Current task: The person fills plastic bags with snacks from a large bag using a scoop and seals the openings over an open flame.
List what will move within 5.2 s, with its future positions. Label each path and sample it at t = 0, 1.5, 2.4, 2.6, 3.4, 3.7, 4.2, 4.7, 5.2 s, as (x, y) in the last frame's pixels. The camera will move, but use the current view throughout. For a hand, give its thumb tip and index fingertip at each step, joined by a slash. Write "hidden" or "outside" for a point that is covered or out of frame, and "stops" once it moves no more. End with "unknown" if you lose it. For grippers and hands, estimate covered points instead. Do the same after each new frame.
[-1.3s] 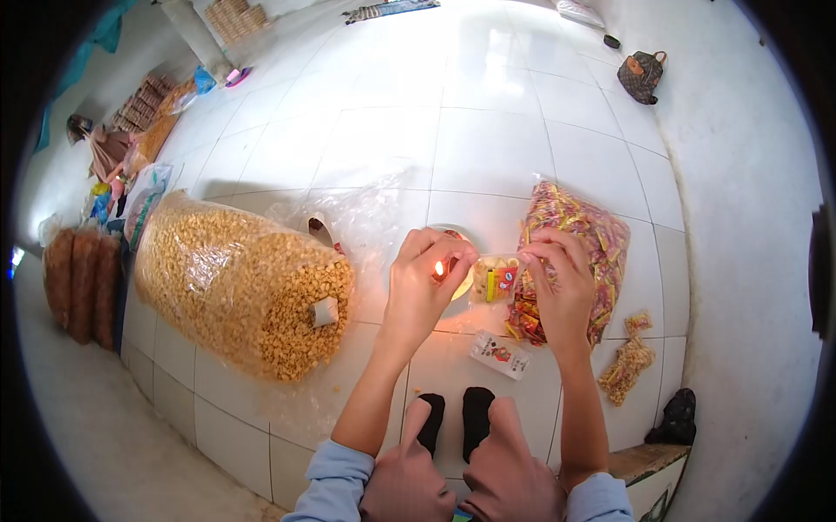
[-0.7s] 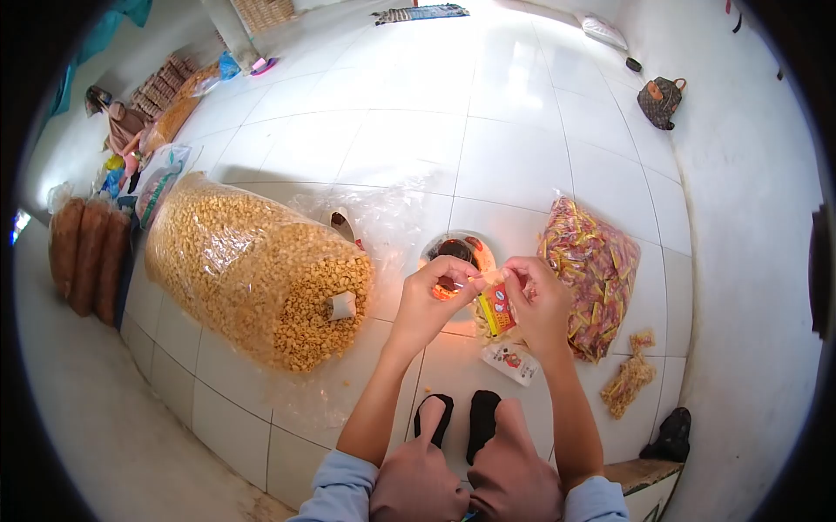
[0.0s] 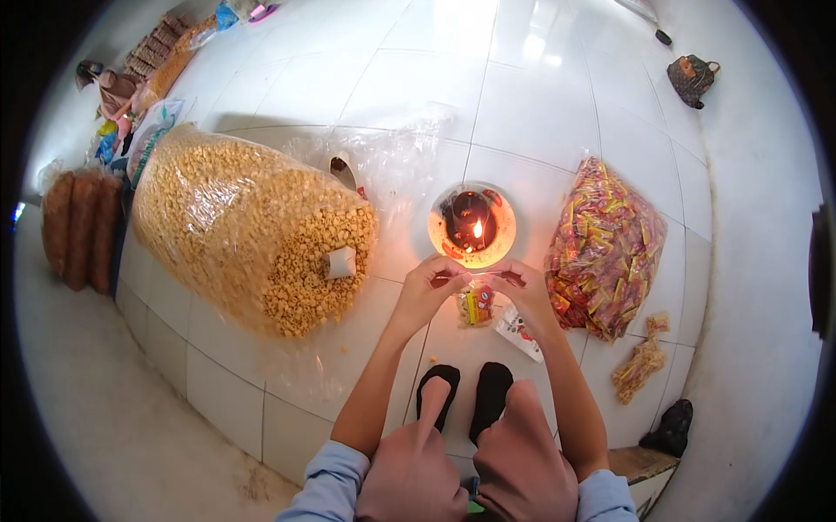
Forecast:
small clear snack bag with red and yellow sachet: (475, 304) (489, 278) (483, 265) (477, 270) (484, 293) (484, 295) (478, 289) (487, 286) (487, 273)
left hand: (465, 276)/(464, 274) (470, 254)/(470, 256) (459, 241)/(461, 247) (453, 246)/(455, 251) (465, 267)/(463, 269) (469, 268)/(468, 268) (459, 265)/(459, 264) (472, 259)/(469, 264) (465, 251)/(465, 259)
right hand: (489, 279)/(486, 273) (498, 247)/(495, 249) (491, 236)/(489, 237) (484, 244)/(482, 244) (488, 259)/(489, 263) (484, 262)/(481, 266) (493, 258)/(490, 260) (495, 256)/(494, 257) (493, 243)/(493, 245)

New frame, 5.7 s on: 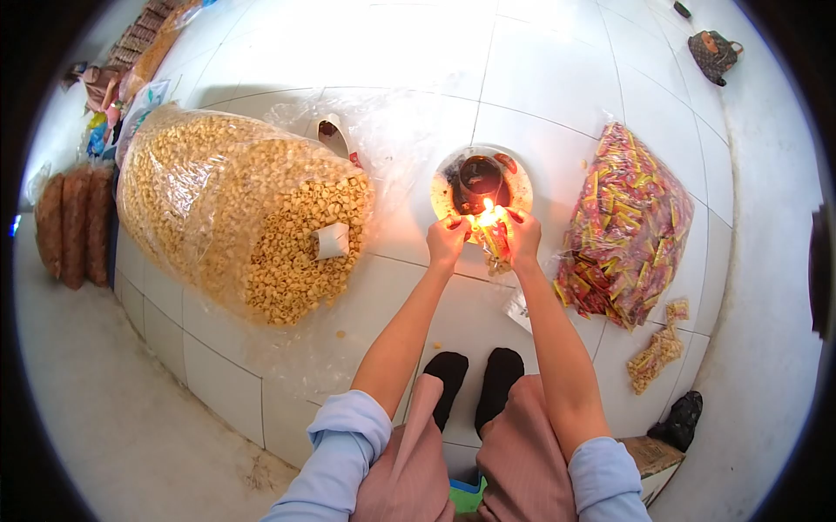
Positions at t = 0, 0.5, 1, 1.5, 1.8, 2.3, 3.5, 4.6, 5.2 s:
small clear snack bag with red and yellow sachet: (494, 244) (482, 268) (483, 263) (490, 261) (494, 259) (491, 259) (495, 277) (504, 261) (497, 246)
left hand: (466, 220)/(469, 224) (457, 241)/(460, 242) (458, 241)/(460, 240) (467, 241)/(471, 242) (467, 237)/(473, 239) (466, 232)/(471, 233) (470, 246)/(474, 249) (489, 232)/(490, 231) (471, 221)/(472, 221)
right hand: (502, 211)/(502, 211) (489, 235)/(489, 238) (519, 227)/(513, 228) (498, 230)/(492, 228) (499, 229)/(495, 229) (496, 227)/(490, 225) (501, 235)/(499, 241) (515, 230)/(512, 230) (505, 213)/(501, 211)

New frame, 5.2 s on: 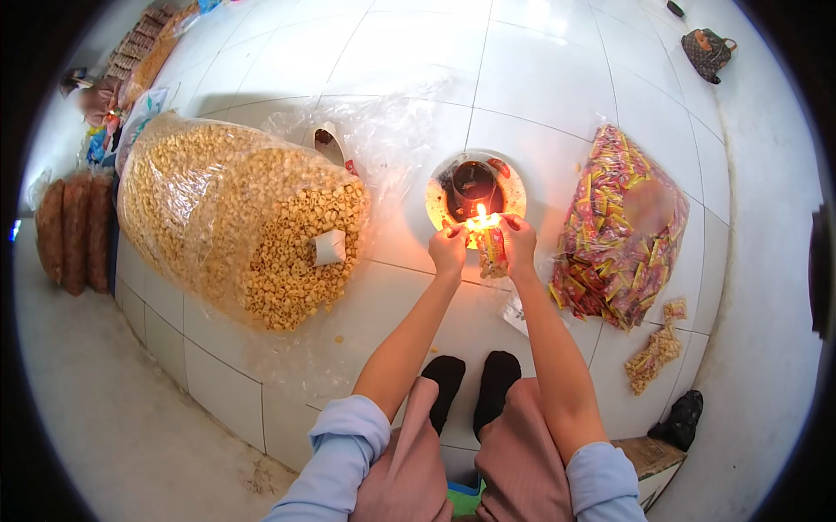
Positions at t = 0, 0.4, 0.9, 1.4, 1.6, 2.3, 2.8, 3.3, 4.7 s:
small clear snack bag with red and yellow sachet: (491, 251) (496, 248) (503, 248) (499, 273) (509, 277) (564, 325) (730, 443) (667, 391) (646, 374)
left hand: (465, 226)/(466, 226) (471, 225)/(472, 227) (484, 225)/(481, 222) (480, 240)/(478, 245) (460, 249)/(459, 251) (553, 275)/(550, 267) (716, 407)/(722, 372) (660, 380)/(657, 369) (486, 295)/(490, 289)
right hand: (498, 218)/(495, 216) (506, 216)/(504, 215) (514, 216)/(512, 216) (502, 240)/(500, 241) (512, 242)/(511, 242) (567, 275)/(565, 269) (742, 391)/(734, 390) (659, 376)/(655, 375) (508, 315)/(516, 283)

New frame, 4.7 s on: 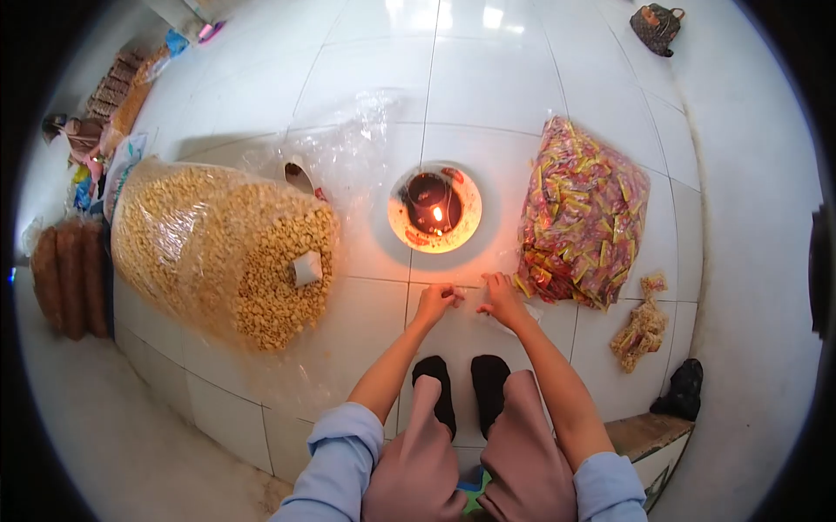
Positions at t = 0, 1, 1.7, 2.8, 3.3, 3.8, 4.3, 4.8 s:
small clear plastic bag: hidden (464, 296) (458, 291) (503, 270) hidden (69, 441) (176, 424) (261, 318)
left hand: (456, 294)/(459, 289) (456, 295)/(450, 289) (440, 283)/(435, 282) (248, 346)/(214, 300) outside/(158, 494) (132, 473)/(127, 448) (215, 431)/(70, 407) (269, 342)/(225, 308)
right hand: (479, 310)/(482, 279) (473, 298)/(472, 277) (471, 290)/(471, 273) (538, 280)/(581, 211) unknown

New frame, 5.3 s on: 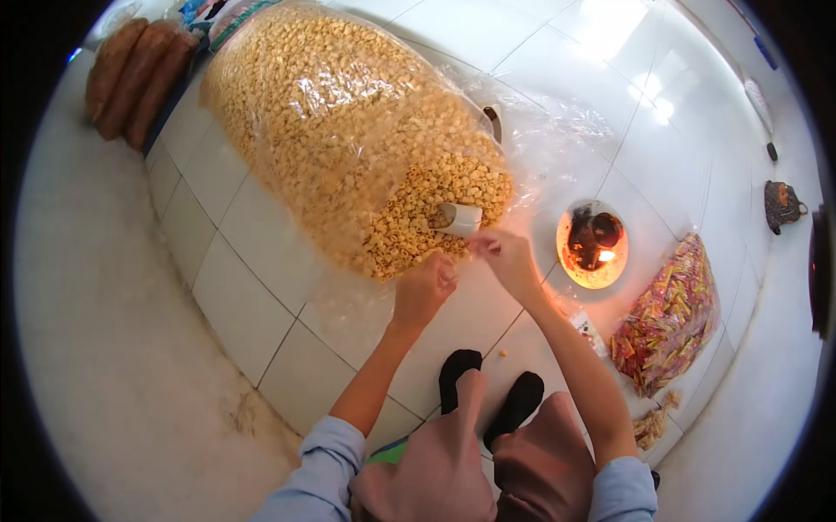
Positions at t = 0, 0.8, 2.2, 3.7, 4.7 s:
small clear plastic bag: (457, 258) (400, 258) (428, 201) (440, 194) (462, 193)
white plastic scoop: (458, 219) (460, 223) (495, 165) (478, 166) hidden
left hand: (457, 285)/(450, 266) (422, 257)/(400, 244) (457, 211)/(437, 189) (465, 215)/(440, 176) (491, 204)/(459, 167)
right hand: (472, 250)/(473, 236) (461, 246)/(469, 207) (532, 181)/(507, 144) (525, 171)/(488, 139) (478, 189)/(481, 174)

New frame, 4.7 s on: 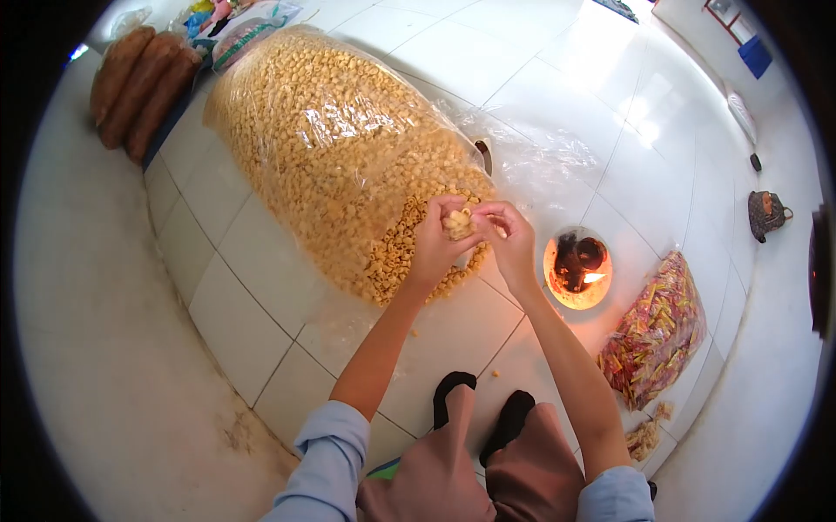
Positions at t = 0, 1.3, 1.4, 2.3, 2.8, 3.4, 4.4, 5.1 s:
small clear plastic bag: (458, 223) (503, 218) (500, 218) (427, 249) (404, 262) (424, 250) (396, 238) (577, 261)
white plastic scoop: hidden (460, 255) (460, 255) (460, 255) (451, 247) (475, 210) (436, 245) (470, 289)
left hand: (484, 233)/(456, 200) (501, 182)/(497, 182) (498, 187)/(494, 179) (449, 262)/(437, 235) (423, 268)/(406, 253) (445, 254)/(425, 238) (420, 243)/(405, 227) (583, 249)/(573, 217)
right hand: (473, 220)/(475, 206) (526, 185)/(521, 184) (523, 185)/(520, 184) (460, 233)/(460, 218) (459, 269)/(463, 232) (520, 233)/(508, 182) (451, 266)/(451, 230) (602, 246)/(607, 242)

